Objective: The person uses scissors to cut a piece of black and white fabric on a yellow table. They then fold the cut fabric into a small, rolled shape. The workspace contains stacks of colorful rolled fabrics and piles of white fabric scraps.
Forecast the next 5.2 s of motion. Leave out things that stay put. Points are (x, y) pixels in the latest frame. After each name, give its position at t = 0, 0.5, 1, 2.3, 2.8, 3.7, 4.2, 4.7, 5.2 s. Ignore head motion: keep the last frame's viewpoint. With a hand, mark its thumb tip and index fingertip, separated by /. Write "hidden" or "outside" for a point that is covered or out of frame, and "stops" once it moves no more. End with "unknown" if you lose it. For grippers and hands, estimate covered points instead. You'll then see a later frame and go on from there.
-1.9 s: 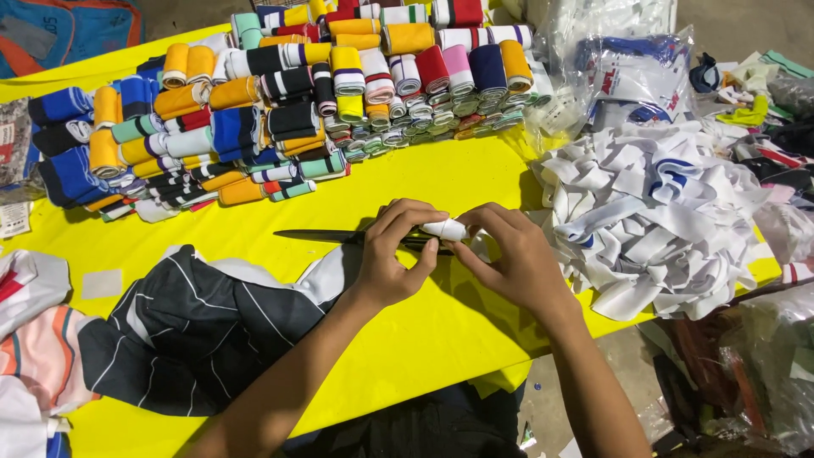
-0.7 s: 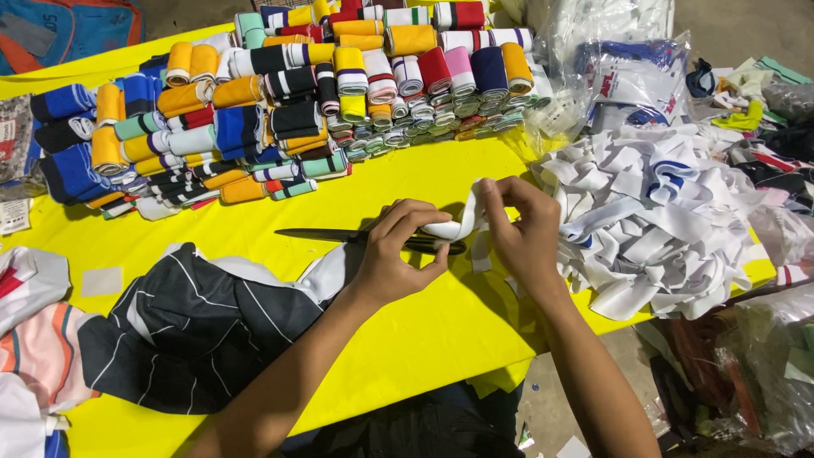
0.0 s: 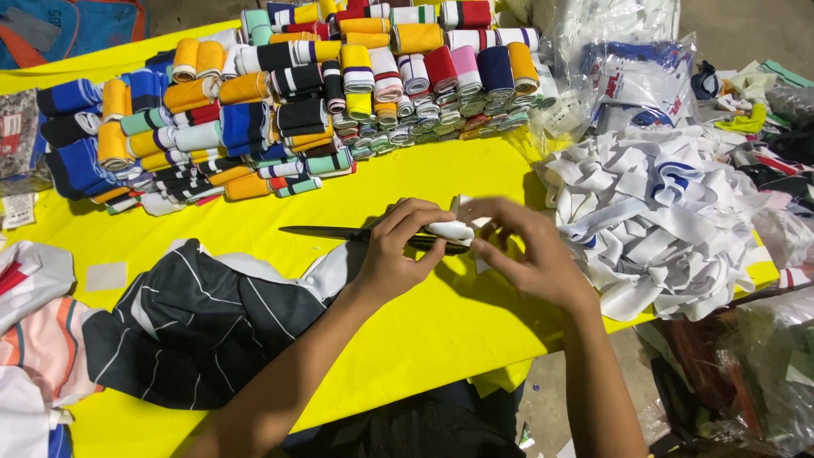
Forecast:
left hand: (441, 235)/(454, 218) (436, 230)/(451, 216) (439, 239)/(454, 219) (438, 227)/(440, 231) (439, 230)/(455, 222) (455, 238)/(455, 223) (457, 240)/(457, 228) (457, 244)/(460, 230) (458, 238)/(462, 223)
right hand: (473, 242)/(460, 219) (471, 263)/(471, 250) (470, 260)/(466, 252) (447, 247)/(442, 199) (459, 247)/(451, 202) (459, 250)/(457, 220) (474, 221)/(462, 209) (450, 239)/(449, 229) (445, 230)/(449, 220)

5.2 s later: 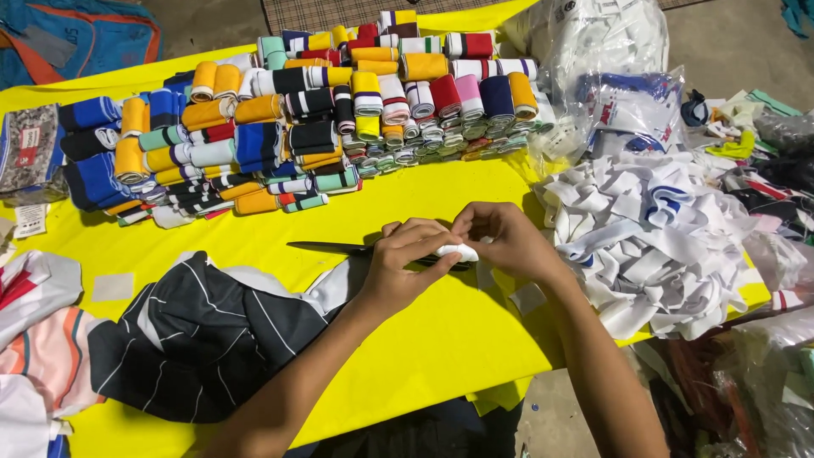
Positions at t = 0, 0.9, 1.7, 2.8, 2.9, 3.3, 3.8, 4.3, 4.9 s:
right hand: (448, 247)/(451, 238) (448, 272)/(452, 266) (449, 269)/(457, 273) (465, 269)/(470, 296) (469, 266)/(478, 285) (496, 198)/(502, 183) (441, 291)/(461, 276) (472, 304)/(456, 319) (568, 235)/(544, 223)

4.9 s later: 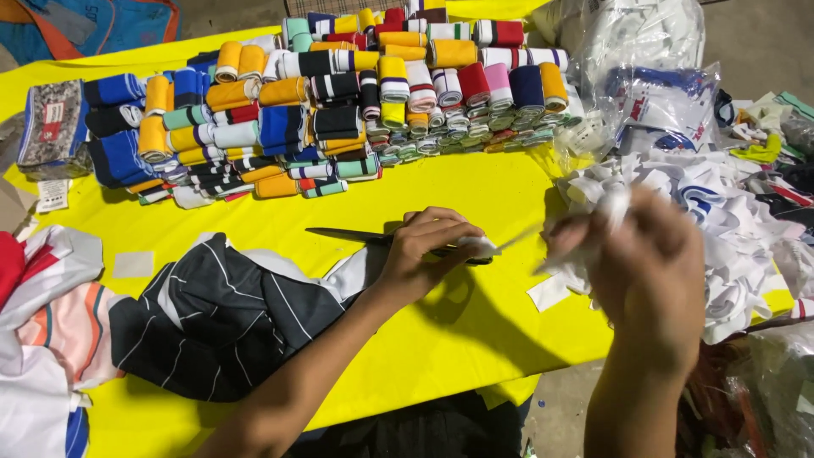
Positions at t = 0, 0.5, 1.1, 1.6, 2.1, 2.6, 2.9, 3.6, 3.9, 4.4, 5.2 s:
white fabric strip: (502, 246) (490, 224) (483, 246) (487, 244) (487, 239) (485, 243) (490, 236) (489, 237) (489, 235) (488, 235) (478, 246)
left hand: (479, 251)/(481, 235) (481, 254)/(486, 238) (480, 256)/(485, 236) (481, 254)/(481, 234) (485, 251)/(489, 228) (474, 252)/(486, 230) (467, 247)/(482, 229) (471, 249)/(457, 242) (469, 245)/(460, 247) (462, 241)/(456, 245) (456, 248)/(470, 234)
right hand: (610, 233)/(586, 219) (500, 145)/(498, 139) (496, 178)/(519, 198) (489, 226)/(505, 248) (468, 210)/(482, 228) (462, 219)/(474, 234) (492, 188)/(484, 220) (500, 202)/(496, 213) (503, 199)/(496, 207) (494, 198)/(492, 210) (450, 234)/(458, 233)

